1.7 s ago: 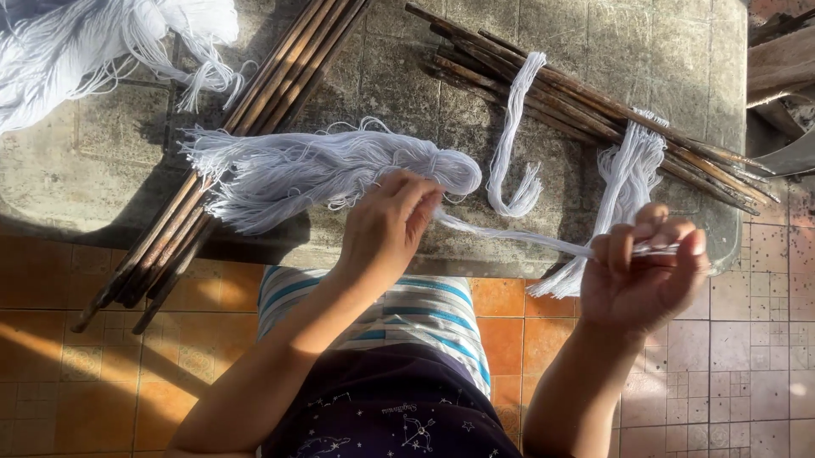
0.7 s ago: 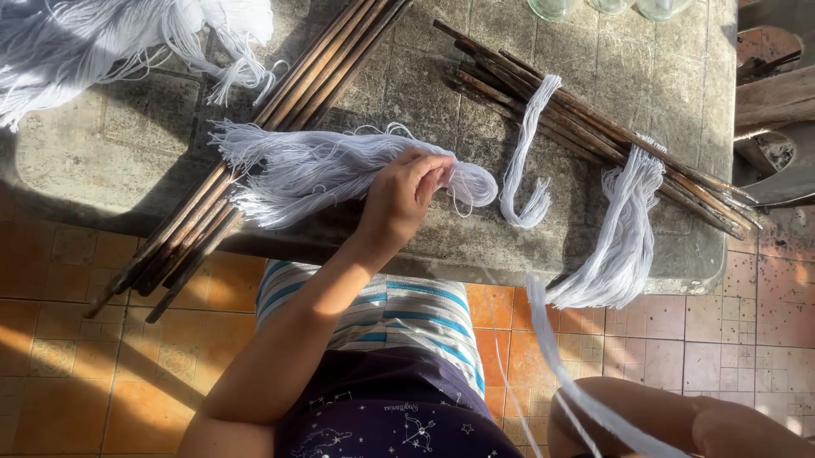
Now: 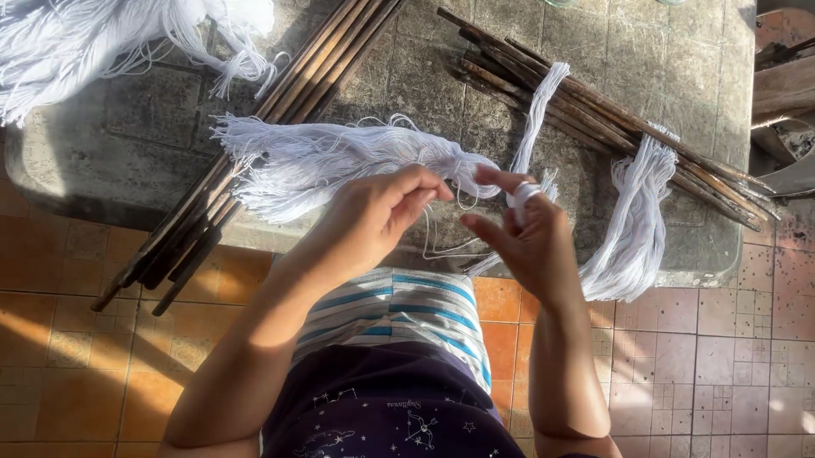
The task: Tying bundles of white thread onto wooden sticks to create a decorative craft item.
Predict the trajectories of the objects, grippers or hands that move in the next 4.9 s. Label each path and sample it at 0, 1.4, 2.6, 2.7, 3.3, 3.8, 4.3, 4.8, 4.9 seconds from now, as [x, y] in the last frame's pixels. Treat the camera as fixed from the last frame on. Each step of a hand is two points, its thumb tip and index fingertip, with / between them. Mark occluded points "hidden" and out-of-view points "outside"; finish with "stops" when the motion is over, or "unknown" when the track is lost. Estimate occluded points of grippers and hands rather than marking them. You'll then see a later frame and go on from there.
small bunch of white threads: [522, 204] [492, 207] [507, 199] [513, 202] [523, 203] [506, 206] [496, 199] [493, 214] [497, 217]
left hand: [422, 197]/[435, 193] [439, 225]/[439, 233] [428, 247]/[446, 250] [442, 255]/[457, 259] [451, 224]/[431, 227] [458, 203]/[451, 201] [455, 208]/[451, 207] [430, 189]/[418, 182] [428, 188]/[416, 180]
right hand: [479, 218]/[488, 197] [460, 201]/[444, 202] [445, 209]/[459, 205] [451, 221]/[458, 212] [482, 213]/[482, 210] [476, 218]/[474, 218] [480, 197]/[474, 214] [454, 219]/[450, 218] [453, 217]/[450, 215]

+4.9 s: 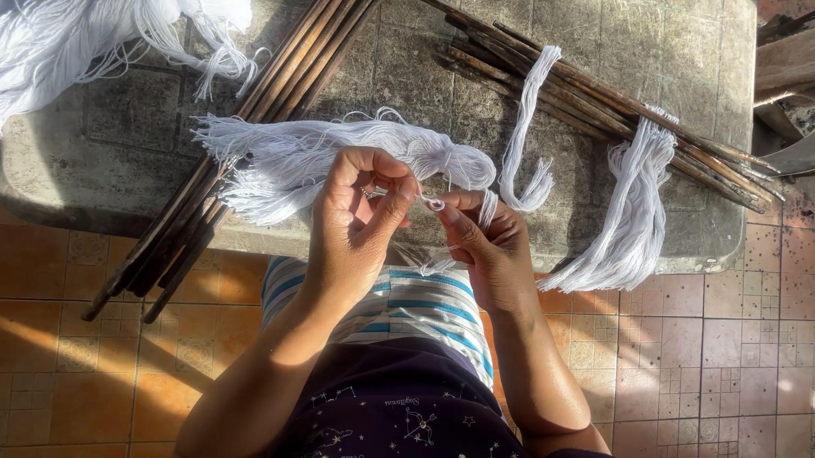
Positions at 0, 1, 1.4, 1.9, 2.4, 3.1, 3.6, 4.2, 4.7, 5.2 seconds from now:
small bunch of white threads: [485, 210] [448, 221] [540, 254] [487, 345] [552, 212] [546, 227] [507, 197] [472, 215] [480, 212] [484, 208]
left hand: [412, 182]/[399, 175] [439, 213]/[463, 195] [440, 196]/[444, 188] [407, 146]/[426, 119] [432, 151]/[439, 151] [382, 173]/[402, 160] [389, 150]/[393, 133] [442, 214]/[440, 221] [427, 231]/[429, 235] [421, 240]/[425, 245]
right hand: [441, 211]/[438, 209] [454, 231]/[435, 262] [621, 214]/[581, 227] [559, 371]/[556, 378] [498, 223]/[501, 229] [545, 193]/[553, 213] [453, 185]/[454, 192] [450, 217]/[435, 213] [450, 204]/[434, 194] [459, 195]/[442, 187]

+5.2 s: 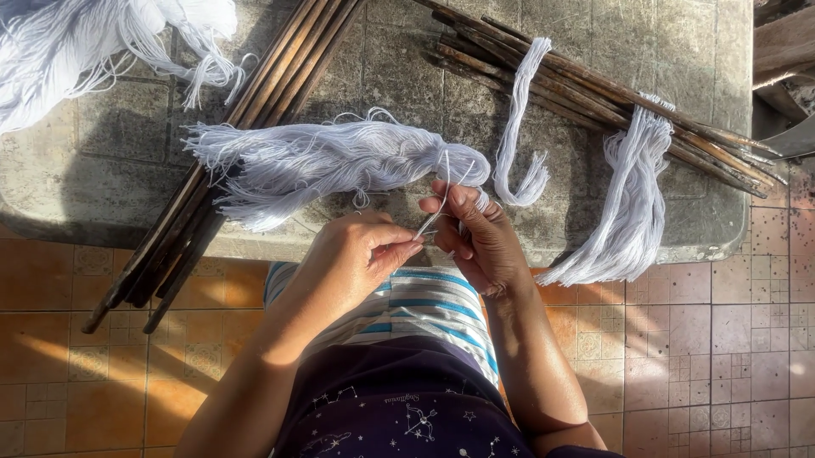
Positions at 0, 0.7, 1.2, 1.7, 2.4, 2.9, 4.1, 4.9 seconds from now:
small bunch of white threads: [479, 204] [530, 205] [507, 208] [536, 242] [526, 214] [509, 202] [501, 210] [493, 200]
left hand: [416, 239]/[420, 243] [378, 203]/[380, 222] [401, 214]/[403, 224] [467, 231]/[468, 216] [451, 209]/[447, 183] [445, 211]/[429, 189] [443, 208]/[435, 210] [440, 210]/[437, 208]
right hand: [453, 192]/[436, 184] [482, 193]/[494, 176] [441, 204]/[440, 193] [479, 248]/[469, 232] [459, 216]/[467, 203] [466, 204]/[471, 204] [452, 207]/[456, 209] [474, 204]/[473, 217]

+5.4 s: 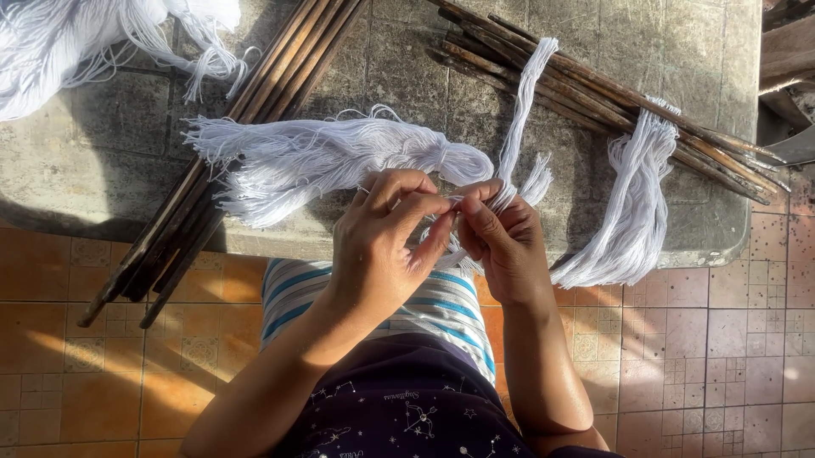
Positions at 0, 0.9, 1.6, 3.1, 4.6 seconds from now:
small bunch of white threads: [502, 198] [478, 211] [469, 232] [476, 220] [479, 211]
left hand: [447, 213]/[445, 211] [414, 186]/[409, 184] [413, 182]/[407, 173] [413, 191]/[412, 192] [434, 183]/[429, 179]
right hand: [468, 203]/[464, 214] [448, 216]/[440, 215] [427, 249]/[422, 226] [472, 199]/[467, 198] [456, 208]/[437, 213]

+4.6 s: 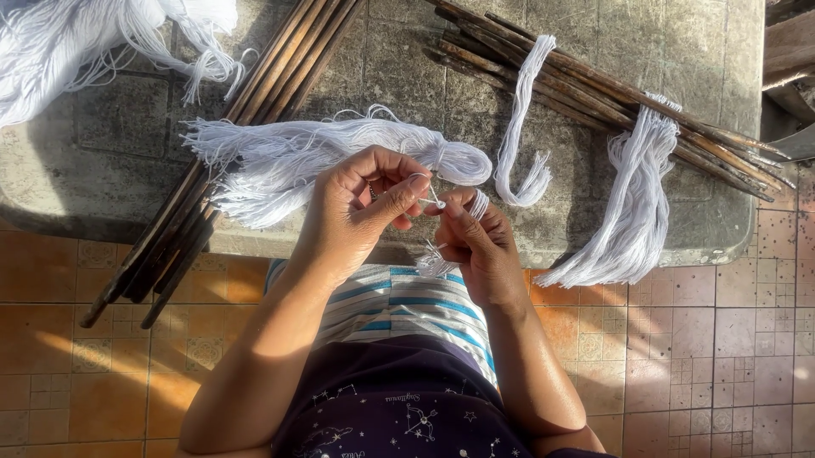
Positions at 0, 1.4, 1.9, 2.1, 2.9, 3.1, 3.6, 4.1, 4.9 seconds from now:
small bunch of white threads: [474, 209] [456, 240] [461, 229] [474, 219] [469, 210] [466, 212] [458, 216] [467, 223] [496, 238]
left hand: [426, 181]/[423, 177] [454, 220]/[445, 218] [432, 218]/[431, 223] [430, 220]/[427, 221] [394, 189]/[399, 190] [407, 201]/[406, 206] [406, 204]/[404, 204] [361, 161]/[366, 169] [444, 246]/[441, 239]
right hand: [451, 205]/[432, 211] [464, 194]/[451, 196] [459, 205]/[443, 210] [444, 209]/[441, 210] [440, 216]/[441, 212] [435, 217]/[430, 213] [446, 219]/[440, 222] [440, 228]/[434, 231] [438, 259]/[446, 246]

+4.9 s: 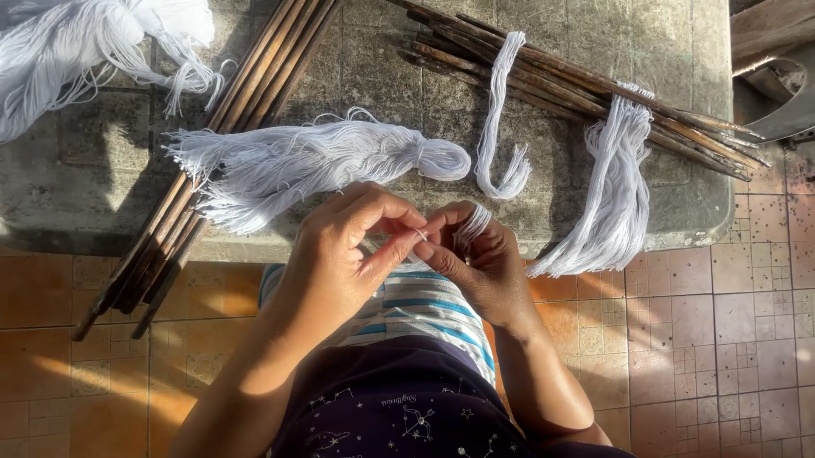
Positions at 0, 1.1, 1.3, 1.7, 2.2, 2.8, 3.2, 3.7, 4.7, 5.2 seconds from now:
small bunch of white threads: [471, 225] [485, 203] [470, 232] [500, 202] [487, 175] [601, 233] [521, 179] [451, 191] [446, 203] [515, 201]
left hand: [421, 236]/[417, 228] [421, 274]/[410, 303] [391, 311]/[376, 325] [428, 180]/[429, 174] [427, 159]/[426, 158] [415, 162]/[425, 157] [414, 198]/[448, 174] [398, 187]/[410, 181] [401, 223]/[399, 228] [331, 195]/[343, 213]
right hand: [418, 250]/[425, 237] [551, 141]/[498, 121] [556, 134]/[516, 113] [489, 162]/[482, 158] [455, 172]/[451, 152] [571, 245]/[571, 245] [504, 155]/[511, 149] [401, 194]/[408, 186] [410, 207]/[405, 205] [535, 153]/[532, 153]

